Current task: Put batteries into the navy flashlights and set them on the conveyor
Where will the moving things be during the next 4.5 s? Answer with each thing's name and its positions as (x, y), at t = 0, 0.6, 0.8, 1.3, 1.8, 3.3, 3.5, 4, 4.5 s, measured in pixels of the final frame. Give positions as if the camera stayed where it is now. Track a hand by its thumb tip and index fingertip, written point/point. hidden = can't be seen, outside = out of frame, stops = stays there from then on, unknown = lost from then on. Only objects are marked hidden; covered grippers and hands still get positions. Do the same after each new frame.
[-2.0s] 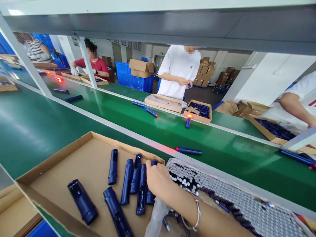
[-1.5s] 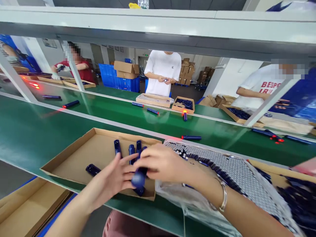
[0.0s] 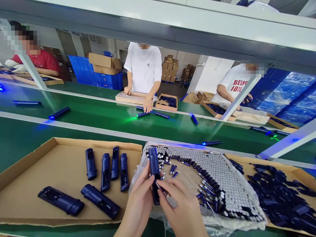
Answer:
navy flashlight: (155, 174) (156, 174) (158, 177) (160, 176) (160, 178) (161, 182) (162, 184) (172, 178) (177, 178)
small blue battery: hidden hidden hidden (174, 177) (159, 185) hidden hidden hidden hidden
left hand: (154, 172)/(151, 158) (160, 175)/(153, 162) (163, 176)/(152, 161) (163, 172)/(156, 160) (157, 171)/(160, 163) (162, 169)/(163, 164) (179, 175)/(172, 165) (209, 179)/(189, 163) (198, 172)/(187, 162)
right hand: (163, 192)/(157, 185) (154, 196)/(155, 187) (173, 182)/(172, 183) (174, 181)/(171, 172) (167, 195)/(153, 192) (168, 181)/(162, 177) (170, 181)/(167, 176) (263, 177)/(262, 174) (235, 167)/(226, 162)

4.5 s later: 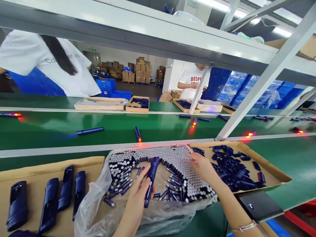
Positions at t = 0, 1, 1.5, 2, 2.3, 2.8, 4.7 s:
navy flashlight: (151, 181) hidden hidden (135, 186) (105, 202) (107, 204) (155, 147)
navy battery cover: hidden hidden (211, 193) (141, 194) (107, 221) (113, 216) hidden
right hand: (193, 157)/(187, 154) (188, 183)/(181, 178) (182, 184)/(180, 164) (147, 182)/(143, 181) (119, 201)/(112, 204) (114, 199)/(129, 170) (127, 196)/(123, 199)

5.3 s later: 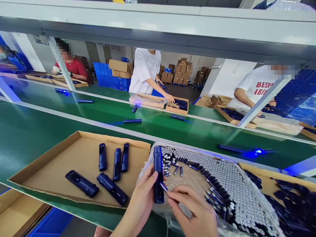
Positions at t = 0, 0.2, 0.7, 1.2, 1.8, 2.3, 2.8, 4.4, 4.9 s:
navy flashlight: (158, 174) (162, 177) (167, 177) (167, 179) (171, 183) (174, 183) (173, 181) (217, 182) (227, 173)
small blue battery: hidden hidden (179, 169) (174, 187) hidden hidden hidden hidden hidden
small blue battery: hidden hidden hidden hidden (192, 197) (186, 183) (173, 186) hidden hidden
navy battery cover: hidden hidden hidden hidden hidden hidden hidden (243, 186) (268, 201)
left hand: (158, 170)/(158, 161) (163, 174)/(163, 165) (171, 180)/(164, 165) (161, 169)/(168, 169) (174, 181)/(173, 169) (177, 173)/(178, 170) (175, 170)/(173, 167) (243, 191)/(219, 171) (253, 186)/(258, 185)
right hand: (171, 197)/(168, 194) (171, 199)/(165, 196) (181, 171)/(180, 173) (184, 185)/(175, 184) (196, 197)/(187, 193) (190, 183)/(187, 177) (177, 188)/(174, 179) (254, 183)/(240, 172) (282, 212)/(259, 189)

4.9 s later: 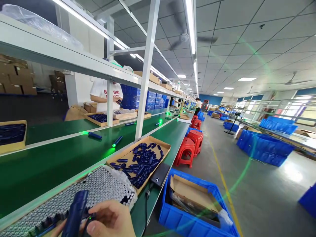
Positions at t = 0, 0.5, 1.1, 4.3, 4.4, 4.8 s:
navy flashlight: (74, 217) outside hidden hidden hidden outside
navy battery cover: (88, 224) outside hidden hidden hidden hidden

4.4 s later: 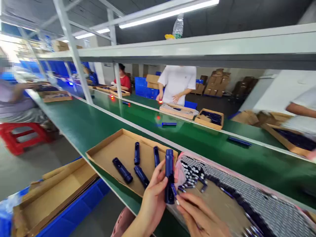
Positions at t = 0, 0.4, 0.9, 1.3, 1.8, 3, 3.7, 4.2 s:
navy flashlight: (169, 176) (181, 181) (188, 185) (191, 186) (192, 189) (196, 199) (207, 201) (214, 200)
small blue battery: (175, 193) (185, 188) hidden hidden hidden hidden hidden hidden
small blue battery: hidden hidden (205, 177) (201, 192) hidden hidden hidden hidden
left hand: (171, 178)/(168, 162) (183, 180)/(178, 165) (194, 185)/(183, 170) (190, 178)/(188, 170) (200, 185)/(192, 173) (198, 177)/(204, 182) (235, 204)/(216, 184) (243, 198)/(223, 183)
right hand: (186, 209)/(180, 201) (193, 203)/(184, 197) (212, 188)/(202, 186) (204, 188)/(201, 182) (209, 177)/(204, 177) (215, 200)/(206, 198) outside outside

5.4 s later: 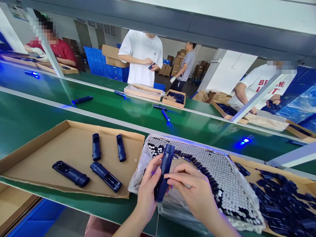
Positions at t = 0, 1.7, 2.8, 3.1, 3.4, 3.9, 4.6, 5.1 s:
navy flashlight: (164, 173) (232, 147) (232, 147) (232, 147) (232, 147) (232, 147) (232, 147) hidden
navy flashlight: (121, 147) (120, 150) (148, 160) (156, 164) (160, 168) (160, 165) (163, 168) (163, 172)
small blue battery: hidden hidden hidden hidden hidden hidden (171, 159) (162, 179)
left hand: (163, 167)/(162, 157) (113, 146)/(124, 145) (148, 158)/(147, 150) (155, 162)/(153, 150) (160, 165)/(158, 153) (161, 166)/(159, 154) (164, 165)/(161, 155) (161, 161)/(166, 160)
right hand: (168, 179)/(162, 176) (191, 136)/(188, 135) (175, 177)/(169, 166) (174, 176)/(171, 167) (170, 178)/(169, 173) (169, 186)/(161, 180) (176, 161)/(169, 153) (168, 174)/(160, 173)

